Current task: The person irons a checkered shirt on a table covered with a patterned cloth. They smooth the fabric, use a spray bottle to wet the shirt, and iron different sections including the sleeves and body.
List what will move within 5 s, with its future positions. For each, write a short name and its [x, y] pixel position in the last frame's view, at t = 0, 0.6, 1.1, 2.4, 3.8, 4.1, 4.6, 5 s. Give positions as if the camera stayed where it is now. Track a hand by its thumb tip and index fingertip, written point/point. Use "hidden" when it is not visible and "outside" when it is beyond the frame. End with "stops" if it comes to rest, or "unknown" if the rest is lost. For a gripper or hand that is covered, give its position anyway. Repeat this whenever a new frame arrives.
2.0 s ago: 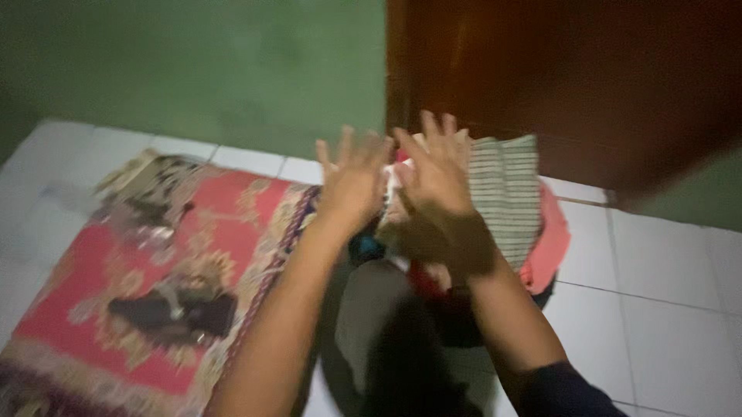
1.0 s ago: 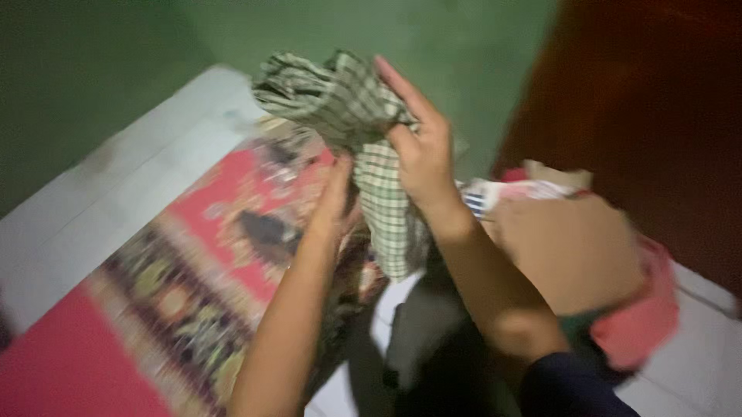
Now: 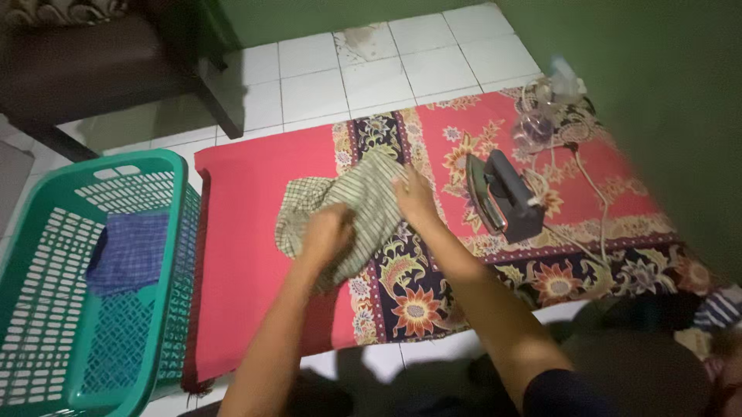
green checkered shirt: [354, 208] [381, 235] [329, 188] [353, 208] [376, 204] [362, 200] [339, 137] [337, 195]
dark gray clothes iron: [506, 197] [506, 197] [516, 192] [604, 205] stops
left hand: [347, 217]/[350, 215] [324, 213]/[322, 192] [358, 202]/[335, 193] [387, 189]/[387, 189] [331, 149]/[346, 155] [333, 240]/[325, 242] [223, 142]/[236, 143] [324, 236]/[326, 225]
right hand: [394, 180]/[408, 162] [434, 182]/[438, 176] [483, 164]/[492, 147] [412, 212]/[407, 200] [473, 188]/[472, 155] [517, 163]/[513, 159] [483, 117]/[497, 122] [464, 190]/[463, 184]

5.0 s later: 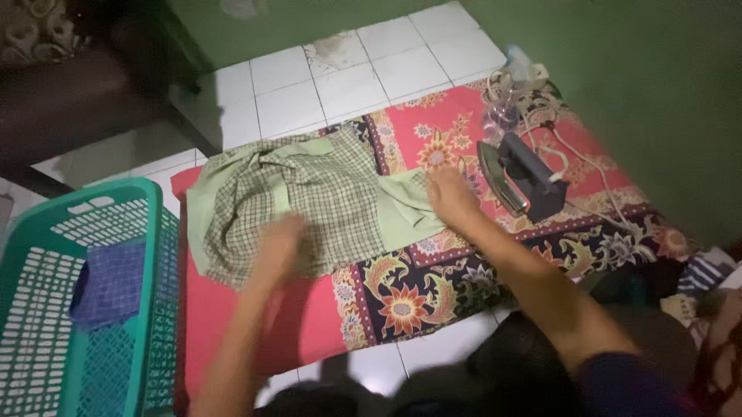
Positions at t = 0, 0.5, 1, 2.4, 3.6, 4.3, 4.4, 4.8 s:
green checkered shirt: [307, 203] [300, 210] [294, 207] [284, 212] [274, 205] stops
dark gray clothes iron: [523, 177] [523, 177] [523, 177] [523, 177] [442, 210] [304, 248] [300, 267] [317, 216]
left hand: [299, 245]/[300, 235] [312, 267]/[313, 264] [362, 212]/[352, 189] [356, 222]/[346, 197] [260, 222]/[281, 209] [243, 230]/[273, 217] [241, 225]/[274, 213] [252, 230]/[268, 214]
right hand: [430, 184]/[429, 179] [456, 175]/[458, 168] [409, 210]/[428, 180] [400, 200]/[413, 174] [448, 190]/[471, 169] [315, 252]/[333, 226] [317, 274]/[326, 246] [310, 210]/[332, 194]

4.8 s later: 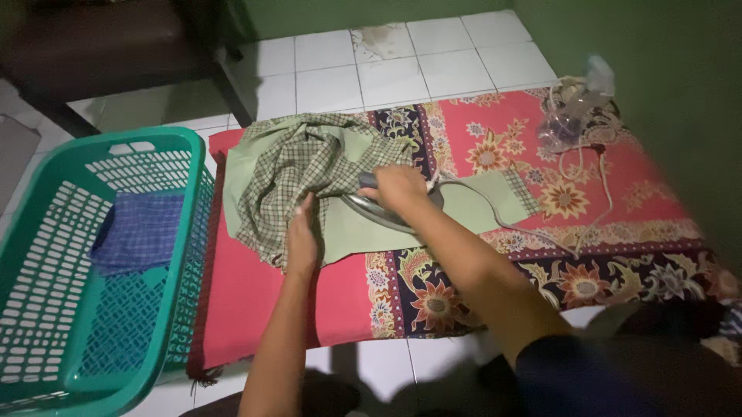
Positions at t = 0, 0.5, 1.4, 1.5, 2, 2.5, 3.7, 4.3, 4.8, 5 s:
green checkered shirt: [322, 183] [321, 176] [323, 180] [323, 180] [323, 180] [327, 182] [327, 200] [319, 198] [313, 195] [313, 195]
dark gray clothes iron: [391, 203] [418, 207] [390, 236] [402, 233] [531, 200] [614, 206] [614, 206] [602, 207] [428, 243] [377, 214]
left hand: [298, 208]/[313, 195] [337, 207]/[340, 190] [315, 203]/[316, 182] [315, 204]/[316, 183] [323, 204]/[319, 184] [321, 250]/[325, 238] [410, 209]/[397, 181] [351, 197]/[353, 189] [324, 209]/[329, 183] [325, 212]/[330, 186]
right hand: [359, 197]/[382, 184] [382, 198]/[403, 184] [365, 239]/[379, 222] [381, 232]/[396, 218] [509, 176]/[535, 178] [508, 216]/[514, 195] [482, 209]/[503, 178] [582, 170]/[597, 168] [407, 224]/[417, 210] [360, 190]/[372, 178]

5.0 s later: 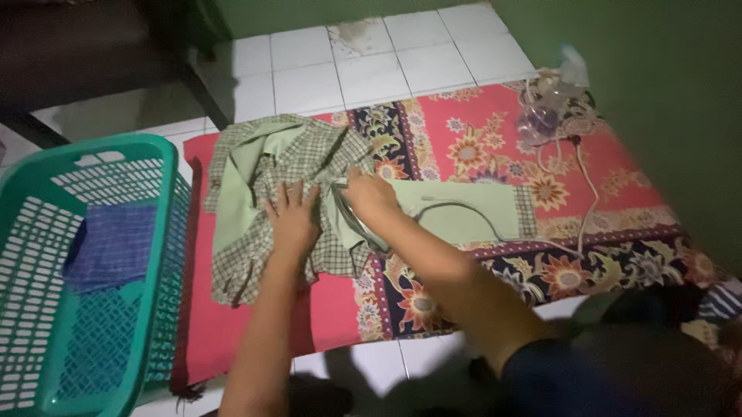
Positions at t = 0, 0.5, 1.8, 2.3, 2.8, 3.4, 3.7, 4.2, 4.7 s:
green checkered shirt: [296, 197] [296, 197] [317, 195] [336, 200] [351, 187] [349, 194] [359, 160] [350, 207] [356, 203]
dark gray clothes iron: [362, 215] [356, 221] [607, 196] [632, 203] stops
left hand: [309, 215]/[314, 188] [305, 207]/[307, 184] [360, 204]/[365, 169] [333, 230]/[334, 207] [374, 230]/[376, 214] [378, 209]/[370, 191] [260, 116]/[259, 123] [381, 202]/[396, 149] [395, 120]/[393, 105]
right hand: [344, 192]/[356, 179] [341, 195]/[352, 183] [581, 167]/[594, 144] [435, 241]/[428, 234] [410, 229]/[398, 227] [478, 246]/[464, 247] [494, 182]/[490, 167] [428, 209]/[426, 171] [418, 242]/[419, 232]

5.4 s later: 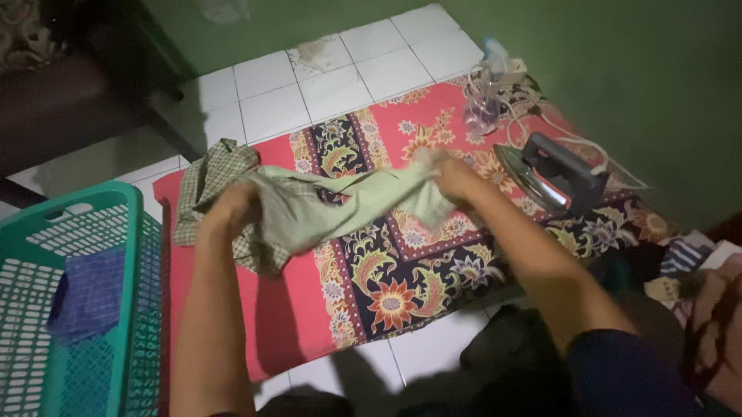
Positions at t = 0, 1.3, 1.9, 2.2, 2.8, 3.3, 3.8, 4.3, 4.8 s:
green checkered shirt: [284, 208] [295, 206] [280, 212] [268, 212] [268, 212] [268, 212] [268, 212] [268, 212] [277, 206]
dark gray clothes iron: [553, 175] [553, 175] [534, 172] [511, 178] [340, 206] [326, 222] [341, 212] [468, 190] [553, 171]
left hand: [245, 178]/[251, 187] [328, 186]/[327, 180] [289, 202]/[289, 188] [312, 244]/[305, 217] [286, 245]/[275, 222] [272, 239]/[265, 221] [277, 240]/[265, 220] [281, 241]/[268, 220] [295, 254]/[295, 241]
right hand: [433, 175]/[433, 170] [478, 181]/[473, 172] [525, 149]/[542, 139] [504, 154]/[522, 135] [323, 213]/[331, 191] [312, 237]/[317, 215] [320, 208]/[337, 190] [445, 172]/[457, 163] [451, 221]/[459, 194]

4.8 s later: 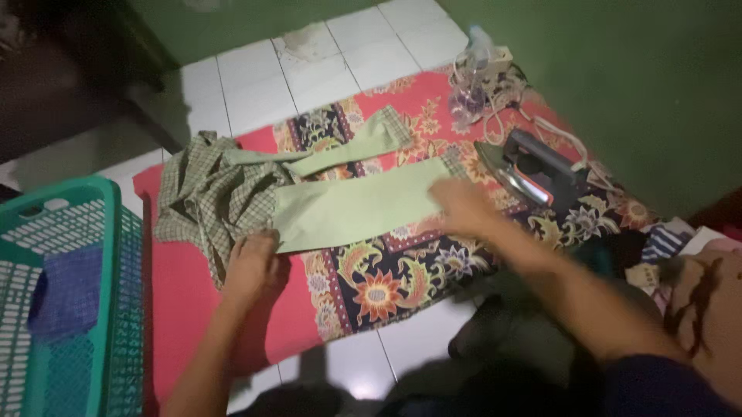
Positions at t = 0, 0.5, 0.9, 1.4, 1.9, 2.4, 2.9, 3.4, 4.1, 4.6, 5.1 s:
green checkered shirt: [257, 203] [269, 226] [273, 205] [258, 206] [258, 206] [258, 206] [258, 206] [258, 206] [272, 214] [278, 210] [287, 220]
dark gray clothes iron: [531, 170] [531, 170] [531, 170] [531, 170] [465, 190] [288, 224] [363, 216] [463, 198] [535, 188] stops
left hand: [275, 252]/[275, 238] [239, 239]/[231, 256] [276, 193]/[271, 176] [323, 233]/[311, 208] [266, 230]/[267, 212] [254, 236]/[242, 211] [274, 237]/[274, 211] [274, 229]/[272, 214] [344, 243]/[341, 231] [282, 227]/[264, 227] [338, 254]/[292, 229]
right hand: [432, 217]/[440, 190] [472, 199]/[465, 198] [445, 173]/[441, 153] [447, 174]/[461, 155] [453, 161]/[463, 154] [270, 213]/[283, 197] [354, 199]/[368, 188] [444, 172]/[457, 164] [366, 245]/[357, 210] [353, 242]/[336, 225] [293, 172]/[284, 161]

